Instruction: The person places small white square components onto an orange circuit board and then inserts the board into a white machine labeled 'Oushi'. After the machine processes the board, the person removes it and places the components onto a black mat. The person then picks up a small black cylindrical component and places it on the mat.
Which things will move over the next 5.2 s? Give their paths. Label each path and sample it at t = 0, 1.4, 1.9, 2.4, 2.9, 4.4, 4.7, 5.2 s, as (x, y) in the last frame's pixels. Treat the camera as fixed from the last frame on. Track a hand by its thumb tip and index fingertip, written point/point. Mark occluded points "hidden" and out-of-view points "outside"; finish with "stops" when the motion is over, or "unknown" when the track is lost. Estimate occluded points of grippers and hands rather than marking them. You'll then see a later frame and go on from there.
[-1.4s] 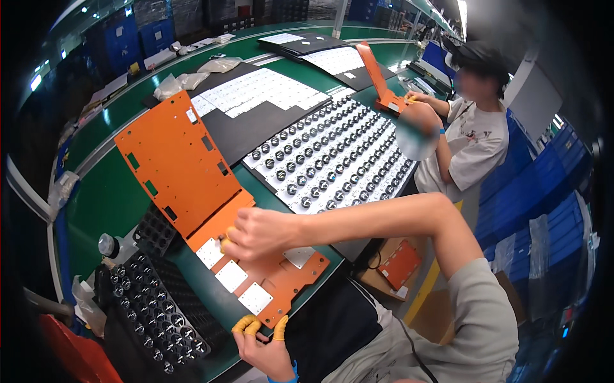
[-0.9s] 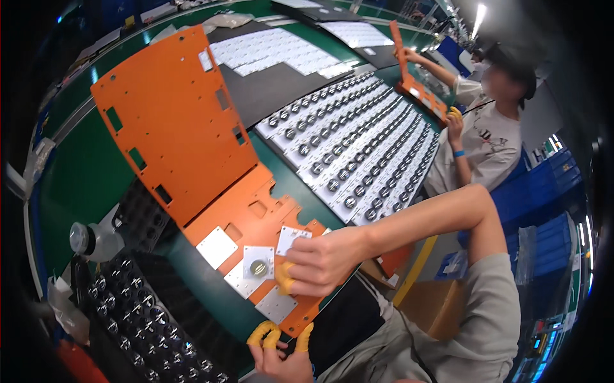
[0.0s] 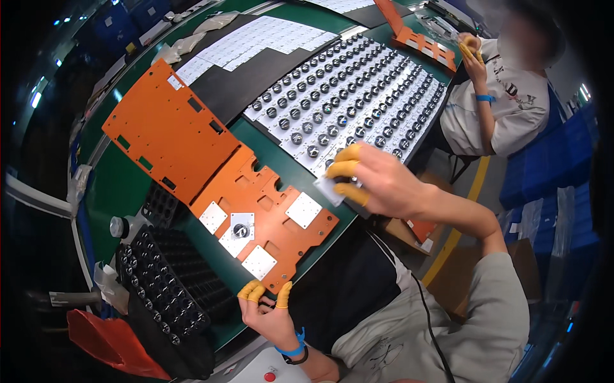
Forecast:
white square component with round lens: (336, 187) (380, 178) stops
white square component with round lens: (242, 229) (238, 229) (305, 237) (366, 198) (369, 193) stops
left hand: (290, 283)/(267, 284) (284, 282)/(263, 284) (283, 282)/(262, 283) (286, 284)/(261, 285) (287, 285)/(261, 286) (287, 284)/(262, 286) (283, 284)/(262, 285) (276, 280)/(257, 282)
right hand: (337, 192)/(334, 173) (253, 238)/(251, 217) (318, 245)/(318, 230) (388, 194)/(371, 195) (375, 199)/(372, 186) (373, 200)/(369, 185) (375, 199)/(370, 183) (422, 229)/(435, 211)

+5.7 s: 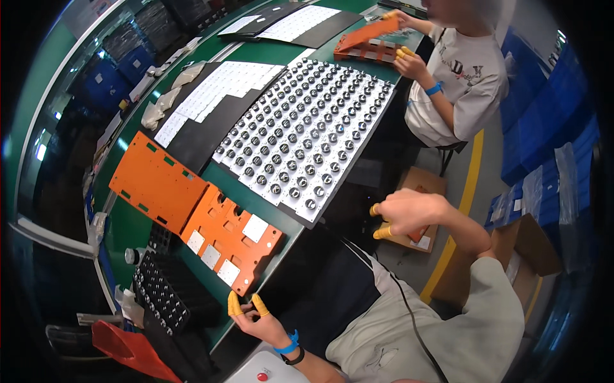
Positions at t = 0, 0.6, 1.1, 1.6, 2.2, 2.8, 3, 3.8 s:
left hand: (256, 293)/(236, 293) (288, 314)/(273, 312) (303, 327)/(289, 326) (287, 305)/(268, 316) (285, 284)/(268, 284) (285, 292)/(266, 294) (292, 286)/(280, 287) (324, 274)/(314, 280)
right hand: (380, 236)/(382, 215) (338, 311)/(335, 306) (340, 305)/(336, 301) (402, 257)/(402, 247) (378, 294)/(382, 292) (386, 272)/(389, 269) (383, 277)/(384, 275) (384, 288)/(386, 287)

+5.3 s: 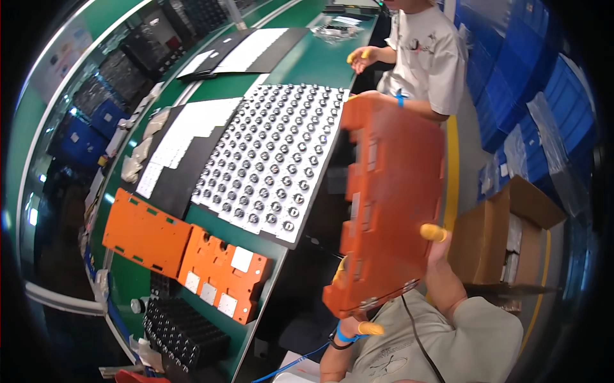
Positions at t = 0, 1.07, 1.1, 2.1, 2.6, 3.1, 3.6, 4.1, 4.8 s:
orange hinged fixture board: (390, 204) (348, 275) (346, 276) (316, 325) (321, 364) hidden hidden hidden hidden
left hand: (388, 318)/(358, 266) (291, 351)/(291, 320) (292, 352)/(293, 321) (266, 379)/(262, 355) outside unknown
right hand: (444, 227)/(422, 207) (406, 139)/(356, 145) (405, 138)/(354, 151) (328, 206)/(312, 218) (306, 260)/(300, 266) outside unknown

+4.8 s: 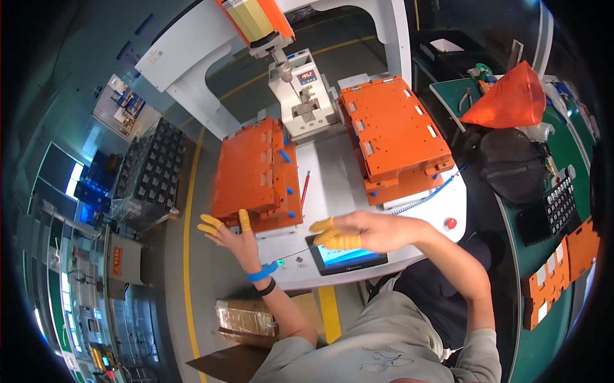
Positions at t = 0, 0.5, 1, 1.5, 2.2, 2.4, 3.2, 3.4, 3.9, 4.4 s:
orange hinged fixture board: (246, 170) (282, 163) (282, 163) (282, 163) hidden hidden hidden hidden hidden hidden
left hand: (239, 211)/(202, 216) (293, 263)/(273, 259) (296, 263)/(274, 257) (335, 239)/(318, 234) (484, 264)/(490, 225) (492, 254)/(505, 221) (540, 282)/(537, 301) (541, 315)/(534, 323) (513, 340)/(501, 329) (468, 328)/(466, 319)
right hand: (328, 245)/(312, 229) (406, 244)/(385, 217) (414, 190)/(414, 163) (387, 160)/(388, 136) (416, 164)/(421, 147) (493, 206)/(497, 197) (472, 354)/(476, 347) (480, 348)/(484, 341) (470, 327)/(472, 321) (470, 325)/(473, 327)

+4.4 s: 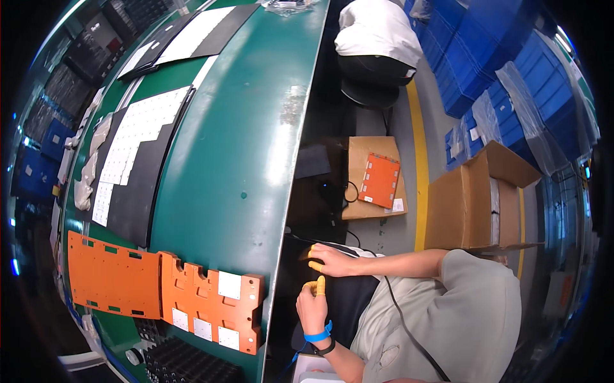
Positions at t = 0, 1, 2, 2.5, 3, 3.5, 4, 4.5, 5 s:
black foam mat: hidden hidden hidden (417, 147) (417, 147) (417, 147) (422, 196) (414, 207) (403, 206)
black foam mat: hidden hidden hidden hidden hidden hidden (420, 200) (412, 211) (402, 209)
left hand: (321, 281)/(317, 285) (262, 302)/(272, 302) (284, 276)/(279, 275) (279, 282)/(280, 282) (281, 283)/(279, 282) (279, 288)/(277, 286) (285, 288)/(281, 285) (281, 291)/(277, 288) (281, 293)/(276, 290)
right hand: (310, 266)/(305, 259) (274, 266)/(270, 238) (279, 253)/(276, 230) (284, 255)/(283, 234) (283, 255)/(282, 235) (285, 260)/(283, 239) (418, 219)/(404, 192) (400, 221)/(396, 216) (381, 218)/(378, 211)

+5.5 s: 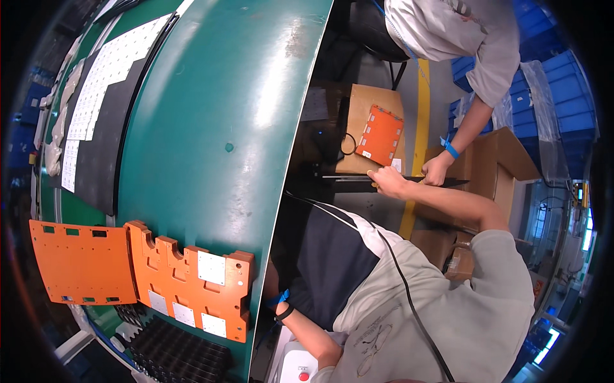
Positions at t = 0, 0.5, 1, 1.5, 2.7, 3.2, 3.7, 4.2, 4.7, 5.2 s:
black foam mat: (395, 179) (384, 181) (384, 172) (386, 176) hidden (297, 92) (245, 82) (226, 88) (217, 99) (199, 100)
black foam mat: (393, 184) (382, 183) (382, 175) (380, 180) stops
left hand: (268, 255)/(263, 251) (268, 254)/(262, 250) (269, 254)/(263, 252) (274, 249)/(267, 247) (283, 237)/(272, 233) (275, 238)/(266, 238) (280, 234)/(269, 232) (295, 239)/(281, 233) (345, 275)/(334, 253) (223, 306)/(185, 316)
right hand: (380, 187)/(376, 178) (370, 192)/(367, 185) (365, 179)/(361, 170) (372, 180)/(376, 175) unknown

